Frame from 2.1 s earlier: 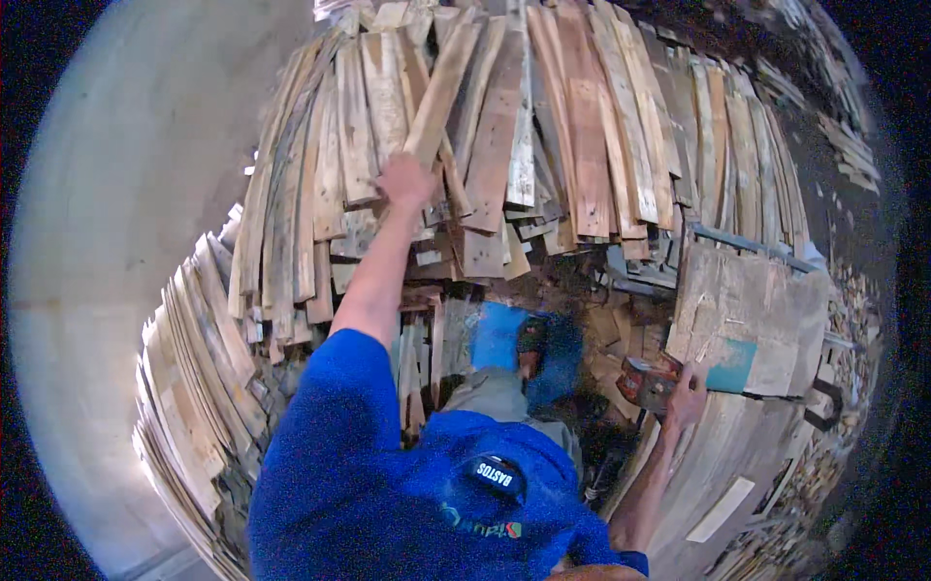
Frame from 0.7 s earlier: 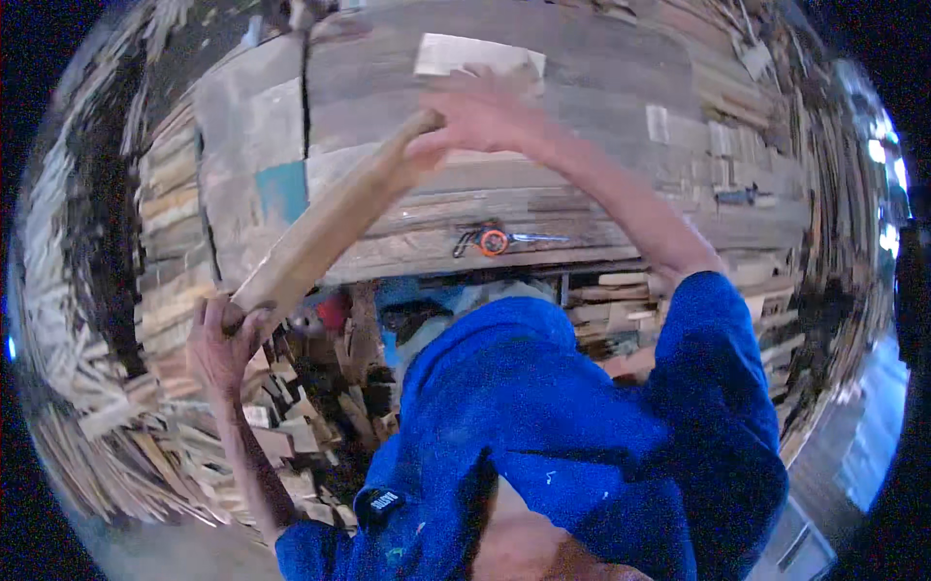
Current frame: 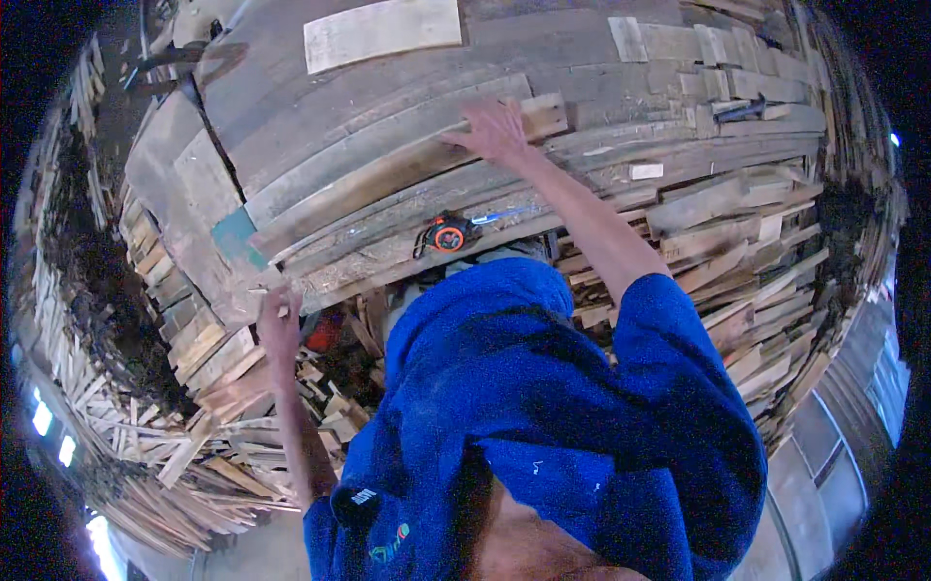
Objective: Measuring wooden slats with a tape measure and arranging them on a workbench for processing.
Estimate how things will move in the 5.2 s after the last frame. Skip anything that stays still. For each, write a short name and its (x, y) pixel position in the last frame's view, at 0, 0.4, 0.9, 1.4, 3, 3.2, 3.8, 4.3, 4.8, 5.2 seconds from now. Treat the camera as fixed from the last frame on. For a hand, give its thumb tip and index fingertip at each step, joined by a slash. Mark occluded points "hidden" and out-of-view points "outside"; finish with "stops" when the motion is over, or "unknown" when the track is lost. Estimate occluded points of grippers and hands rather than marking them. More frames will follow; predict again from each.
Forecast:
light brown wooden slat: (400, 167) (396, 172) (395, 172) (396, 171) (394, 168) (389, 163) (391, 129) stops
left hand: (295, 295)/(285, 289) (305, 310)/(296, 309) (303, 307)/(294, 312) (301, 306)/(293, 311) (293, 305)/(283, 307) (282, 291)/(275, 293) (276, 271)/(266, 273) (271, 273)/(262, 276) (268, 262)/(258, 266) (262, 256)/(255, 259)
right hand: (440, 140)/(462, 117) (435, 149)/(459, 129) (435, 148)/(460, 132) (437, 149)/(464, 132) (460, 146)/(475, 120) (469, 130)/(485, 107) (475, 112)/(501, 89) (475, 110)/(499, 91) (453, 93)/(479, 72) (457, 88)/(478, 74)

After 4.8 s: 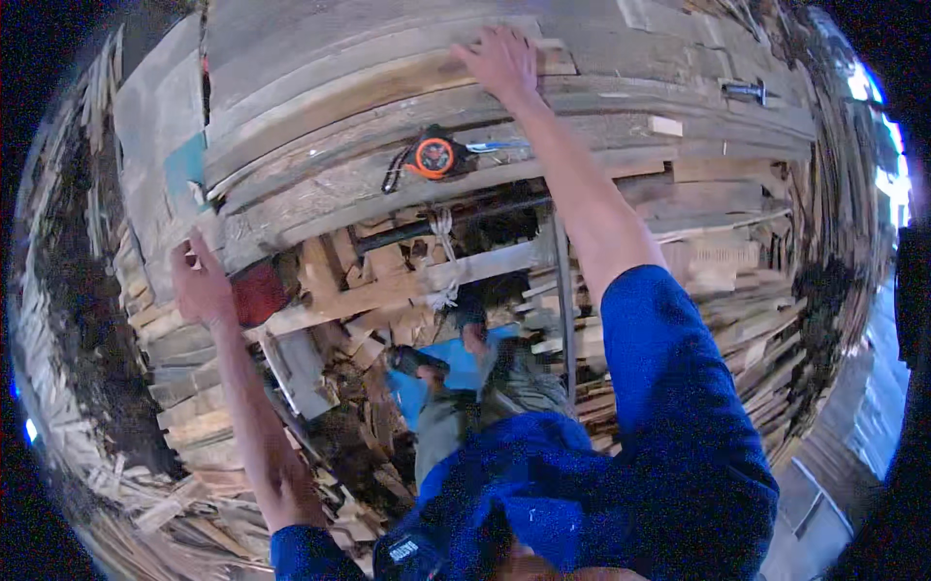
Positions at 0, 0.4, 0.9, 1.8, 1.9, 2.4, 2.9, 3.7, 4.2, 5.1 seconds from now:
light brown wooden slat: (381, 86) (374, 93) (372, 109) (369, 139) (373, 129) (468, 178) hidden hidden hidden hidden
tan wooden slat with white edge: hidden hidden hidden hidden hidden hidden hidden outside outside (211, 523)
left hand: (199, 232)/(191, 243) (195, 225)/(190, 235) (185, 215)/(186, 240) unknown
right hand: (454, 49)/(483, 35) (459, 44)/(482, 37) (489, 54)/(504, 41) (476, 75)/(499, 59) (483, 69)/(508, 54) (617, 252)/(614, 251) unknown

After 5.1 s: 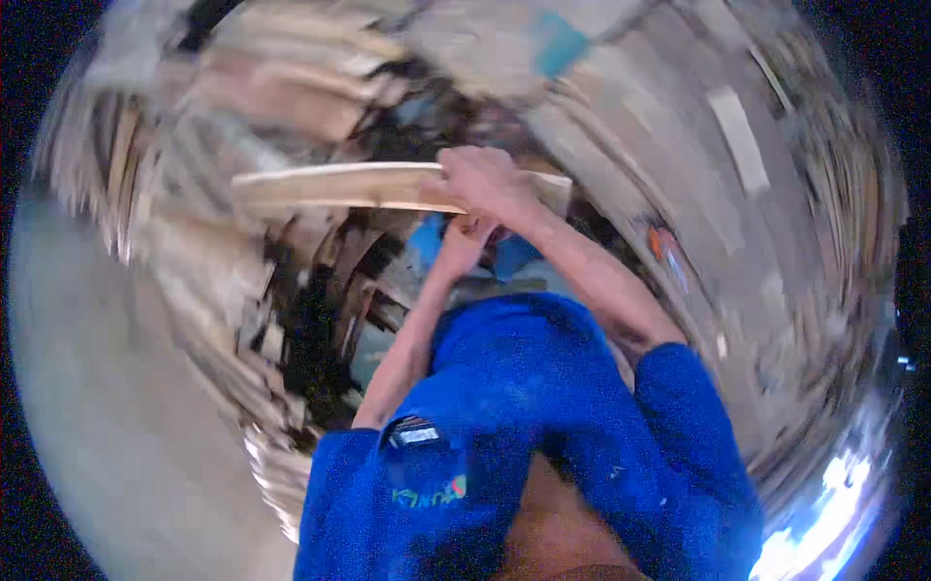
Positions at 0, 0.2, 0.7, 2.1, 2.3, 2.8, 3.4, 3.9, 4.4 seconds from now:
tan wooden slat with white edge: (396, 186) (575, 152) (699, 174) (703, 207) (700, 202) (701, 191) (696, 172) (694, 169) (693, 178)
left hand: (502, 225)/(501, 222) (573, 219)/(566, 208) (659, 141)/(640, 119) (667, 171)/(644, 150) (662, 166)/(641, 145) (654, 177)/(662, 150) (667, 183)/(668, 153) (676, 180)/(676, 149) (680, 179)/(684, 148)
right hand: (423, 184)/(454, 176) (572, 162)/(585, 163) (695, 194)/(697, 194) (686, 216)/(705, 218) (688, 214)/(706, 217) (686, 219)/(705, 219) (686, 229)/(710, 229) (692, 223)/(716, 229) (699, 222)/(722, 230)

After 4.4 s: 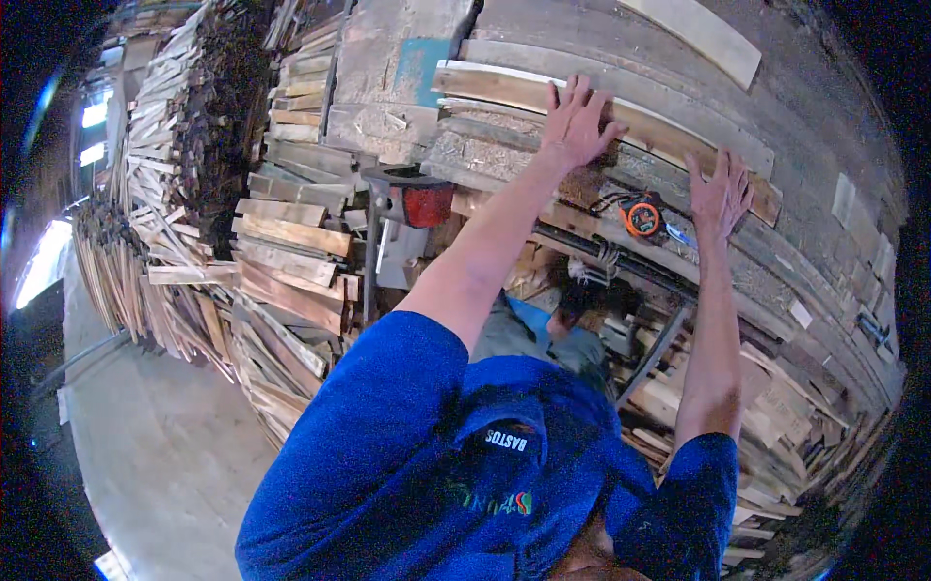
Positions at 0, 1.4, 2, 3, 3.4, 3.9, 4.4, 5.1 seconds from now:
tan wooden slat with white edge: (618, 119) (612, 119) (601, 132) (600, 153) (660, 193) hidden hidden hidden
left hand: (626, 129)/(607, 92) (619, 129)/(601, 87) (414, 127)/(411, 106) (442, 185)/(439, 166) (446, 189)/(433, 176) (440, 185)/(426, 179) (369, 227)/(371, 229) (319, 423)/(330, 414)
right hand: (690, 159)/(726, 147) (687, 157)/(725, 151) (696, 161)/(728, 151) (706, 218)/(718, 213) (691, 327)/(698, 313) unknown

